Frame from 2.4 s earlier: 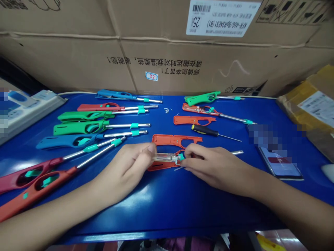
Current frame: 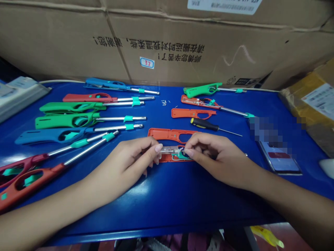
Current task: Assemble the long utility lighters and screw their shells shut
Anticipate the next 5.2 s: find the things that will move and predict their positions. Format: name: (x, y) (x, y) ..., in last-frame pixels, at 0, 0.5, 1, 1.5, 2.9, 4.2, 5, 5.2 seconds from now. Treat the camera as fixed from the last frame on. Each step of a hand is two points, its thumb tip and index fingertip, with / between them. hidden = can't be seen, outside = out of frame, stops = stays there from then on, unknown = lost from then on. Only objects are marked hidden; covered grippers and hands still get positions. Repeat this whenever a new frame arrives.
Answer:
left hand: (165, 146)/(159, 164) (164, 148)/(159, 164) (164, 148)/(160, 166) (165, 149)/(159, 167) (166, 152)/(162, 166) (169, 158)/(170, 163) (167, 154)/(172, 157) (168, 156)/(170, 160)

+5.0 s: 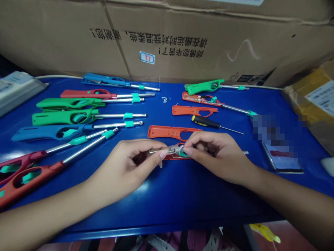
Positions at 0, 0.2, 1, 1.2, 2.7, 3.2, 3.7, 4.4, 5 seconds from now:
clear fuel tank: (164, 151) (165, 152) (165, 151) (164, 152) (163, 154) (159, 152) (156, 154) (155, 155) (162, 152)
left hand: (168, 152)/(172, 155) (169, 154)/(171, 158) (163, 156)/(175, 149) (164, 158)/(172, 150) (168, 156)/(177, 154) (164, 156)/(167, 151) (160, 157)/(168, 157) (161, 159)/(165, 154) (164, 164)/(178, 159)
right hand: (185, 149)/(184, 153) (184, 149)/(182, 153) (184, 151)/(184, 154) (184, 153)/(182, 155) (181, 156)/(179, 159) (186, 147)/(183, 153) (186, 148)/(182, 154) (200, 149)/(192, 146) (195, 154)/(187, 151)

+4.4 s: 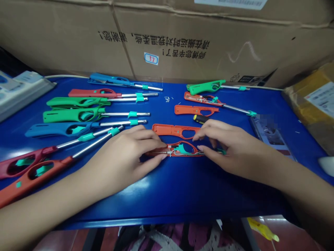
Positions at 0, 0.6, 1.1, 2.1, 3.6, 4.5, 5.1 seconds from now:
clear fuel tank: (159, 151) (165, 149) (162, 150) (162, 149) (165, 149) (163, 151) hidden
orange lighter shell half: (176, 130) (176, 130) (176, 130) (176, 130) (176, 130) (174, 129) (176, 141)
left hand: (164, 155)/(168, 151) (168, 160)/(180, 156) (159, 155)/(163, 152) (160, 154)/(163, 150) (160, 149)/(169, 149) (162, 142)/(164, 136) (162, 151)/(168, 137)
right hand: (201, 146)/(194, 143) (196, 151)/(189, 148) (202, 154)/(200, 150) (203, 151)/(207, 153) (202, 151)/(208, 154) (195, 133)/(194, 134) (193, 136)/(191, 137)

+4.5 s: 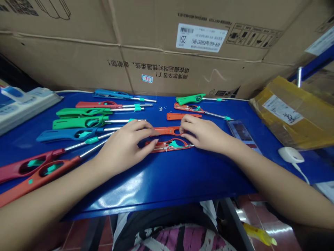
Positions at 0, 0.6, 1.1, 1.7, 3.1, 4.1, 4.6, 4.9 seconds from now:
orange lighter shell half: (167, 131) (169, 139) (169, 142) (168, 144) (168, 141) (165, 137) (165, 142) (167, 146)
left hand: (158, 139)/(159, 136) (158, 146)/(162, 135) (161, 148)/(164, 140) (162, 149)/(163, 143) (159, 146)/(161, 140) (164, 143)/(166, 133) (166, 150)/(170, 141) (169, 152)/(175, 145)
right hand: (184, 134)/(183, 135) (181, 134)/(180, 137) (177, 149)/(174, 137) (178, 150)/(174, 140) (183, 142)/(179, 138) (182, 140)/(176, 133) (184, 144)/(179, 141) (179, 148)/(178, 145)

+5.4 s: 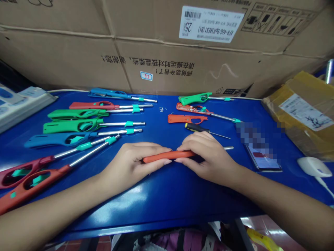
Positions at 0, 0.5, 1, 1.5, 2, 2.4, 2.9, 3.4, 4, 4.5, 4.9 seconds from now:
orange lighter body with metal wand: (176, 156) (174, 144) (175, 145) (176, 141) (180, 146) (181, 148) (180, 152) (179, 157) (183, 151) (183, 152) (186, 154)
orange lighter shell half: (169, 154) (165, 143) (166, 143) (167, 139) (171, 147) (172, 151) (172, 154) (172, 158) (175, 152) (175, 153) (178, 155)
left hand: (169, 162)/(174, 155) (161, 150)/(163, 141) (164, 147)/(165, 142) (153, 130)/(159, 132) (161, 151)/(165, 142) (162, 154)/(164, 137) (161, 159)/(170, 148) (164, 162)/(174, 157) (162, 154)/(166, 142) (164, 157)/(170, 146) (166, 159)/(170, 147)
right hand: (176, 159)/(180, 154) (190, 143)/(191, 144) (185, 148)/(186, 147) (187, 144)/(187, 147) (188, 150)/(178, 141) (178, 157)/(175, 145) (181, 153)/(181, 153) (177, 160)/(177, 158) (181, 152)/(180, 151) (180, 158)/(183, 154) (191, 136)/(187, 131)

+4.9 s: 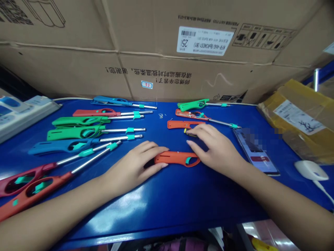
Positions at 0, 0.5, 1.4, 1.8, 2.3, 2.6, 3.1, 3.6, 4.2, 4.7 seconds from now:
orange lighter body with metal wand: (185, 159) (185, 160) (186, 159) (186, 160) (191, 162) (191, 162) (191, 162) (190, 161) (189, 161) (193, 161)
orange lighter shell half: (177, 160) (177, 161) (178, 161) (179, 161) (184, 164) (184, 164) (184, 164) (184, 163) (184, 163) (186, 163)
black and yellow screwdriver: (197, 134) (198, 138) (192, 127) (201, 119) (197, 129) (194, 133) (195, 134) (194, 137) (191, 148) (192, 140)
tiny silver screw: hidden hidden hidden (170, 116) (160, 145) (160, 151) (161, 152) (160, 156) (160, 158) (157, 167)
left hand: (166, 164)/(170, 152) (163, 165)/(169, 155) (165, 165)/(169, 155) (164, 167)/(170, 156) (163, 155)/(165, 143) (163, 155)/(165, 151) (163, 156)/(163, 157) (162, 157)/(163, 158) (163, 159)/(164, 160) (167, 171)/(172, 157)
right hand: (190, 141)/(186, 136) (193, 140)/(192, 136) (192, 132)/(188, 124) (205, 119)/(202, 116) (198, 115)/(204, 114) (194, 120)/(200, 121) (197, 121)/(202, 121) (193, 125)/(201, 124) (189, 140)/(198, 137) (181, 122)/(195, 123)

